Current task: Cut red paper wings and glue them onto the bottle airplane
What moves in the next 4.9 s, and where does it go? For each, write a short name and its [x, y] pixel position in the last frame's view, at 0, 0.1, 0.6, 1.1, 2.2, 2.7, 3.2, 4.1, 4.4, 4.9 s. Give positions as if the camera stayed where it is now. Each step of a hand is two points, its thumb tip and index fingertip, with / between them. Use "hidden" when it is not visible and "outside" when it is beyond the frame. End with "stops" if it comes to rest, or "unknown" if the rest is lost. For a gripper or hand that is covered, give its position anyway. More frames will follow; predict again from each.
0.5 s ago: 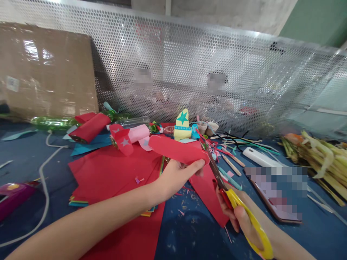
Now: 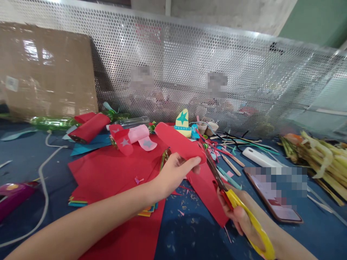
red paper wing cutout: [181, 142] [181, 142] [184, 138] [185, 138] [188, 141] [204, 159] [206, 163] [203, 164] [202, 178] [196, 174]
yellow-handled scissors: [227, 191] [227, 191] [226, 192] hidden [222, 193] [234, 173] [235, 169] [245, 166] [238, 165] [241, 171]
left hand: [202, 157]/[201, 167] [201, 157]/[200, 167] [199, 155]/[198, 164] [202, 151]/[199, 162] [205, 158]/[204, 168] [218, 183]/[211, 194] [207, 164]/[206, 162] [207, 165]/[204, 162] [186, 139]/[202, 166] [209, 165]/[206, 164]

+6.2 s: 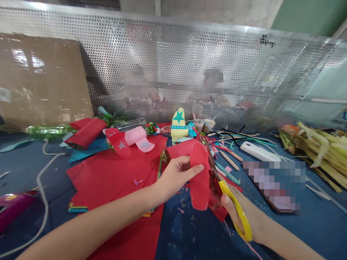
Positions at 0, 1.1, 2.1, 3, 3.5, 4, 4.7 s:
red paper wing cutout: [200, 176] [199, 216] [182, 212] [185, 204] [186, 196] [187, 197] [189, 202]
yellow-handled scissors: [220, 182] [233, 156] [217, 159] stops
dark blue glue gun: hidden [252, 221] [252, 221] [259, 209] [255, 212] stops
left hand: [207, 166]/[206, 169] [211, 197]/[203, 215] [195, 194]/[188, 210] [189, 187]/[187, 197] [189, 186]/[189, 194] [188, 186]/[187, 195] [187, 185]/[191, 196]
right hand: [217, 194]/[205, 174] [230, 159]/[235, 161] [230, 167]/[229, 169] [263, 215]/[254, 201] [229, 173]/[223, 170] [219, 162]/[221, 159] [204, 205]/[191, 200]

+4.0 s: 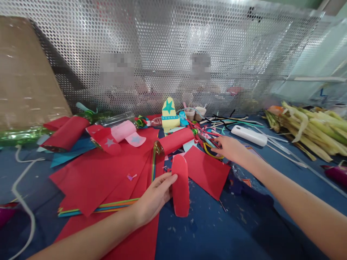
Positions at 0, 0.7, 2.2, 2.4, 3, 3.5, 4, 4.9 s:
red paper wing cutout: [181, 186] [183, 190] [191, 187] [191, 189] [190, 189] [187, 185] [187, 185] [188, 182]
left hand: [181, 175]/[181, 183] [180, 175]/[185, 184] [193, 201]/[199, 203] [192, 200]/[199, 201] [196, 205]/[198, 204] [195, 198]/[195, 201] [195, 198]/[196, 201] [193, 200]/[193, 200]
right hand: [211, 148]/[213, 145] [198, 190]/[185, 188] [195, 182]/[195, 184] [196, 184]/[197, 188] [196, 185]/[198, 190] [191, 199]/[200, 201] [193, 195]/[195, 202] [193, 196]/[199, 202]

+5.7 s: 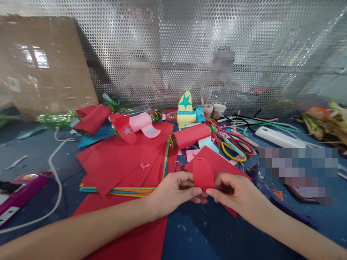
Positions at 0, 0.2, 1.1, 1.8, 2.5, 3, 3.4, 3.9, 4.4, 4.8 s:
red paper wing cutout: [203, 175] [204, 175] [202, 172] [201, 172] [201, 172] [201, 172] [203, 173] [207, 186] [209, 190] [206, 179]
left hand: [209, 190]/[206, 189] [209, 190]/[203, 188] [204, 184]/[190, 172] [202, 182]/[190, 173] [202, 182]/[194, 178] [202, 183]/[195, 174] [205, 187]/[196, 185] [206, 189]/[198, 185] [206, 193]/[199, 186] [205, 184]/[198, 182]
right hand: [207, 190]/[218, 198] [208, 188]/[216, 199] [211, 184]/[214, 181] [210, 184]/[208, 174] [212, 183]/[209, 165] [209, 186]/[205, 176] [209, 184]/[208, 185] [210, 188]/[206, 188] [210, 187]/[208, 187] [211, 190]/[207, 184]

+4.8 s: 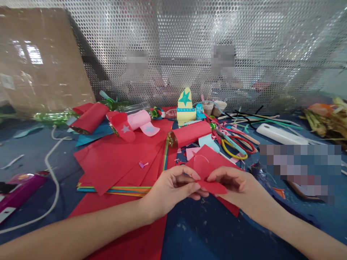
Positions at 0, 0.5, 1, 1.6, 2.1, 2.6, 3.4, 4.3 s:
red paper wing cutout: [206, 178] [208, 181] [207, 179] [208, 182] [207, 173] [207, 175] [201, 184] [202, 182]
left hand: [205, 184]/[198, 181] [205, 186]/[197, 184] [205, 189]/[197, 185] [205, 189]/[198, 185] [203, 179]/[199, 181] [205, 186]/[203, 184] [195, 196]/[198, 195] [193, 191]/[190, 193]
right hand: [211, 189]/[207, 184] [210, 188]/[209, 185] [209, 189]/[207, 185] [211, 190]/[208, 186] [210, 185]/[208, 184] [210, 187]/[208, 190] [211, 196]/[204, 198] [207, 193]/[203, 192]

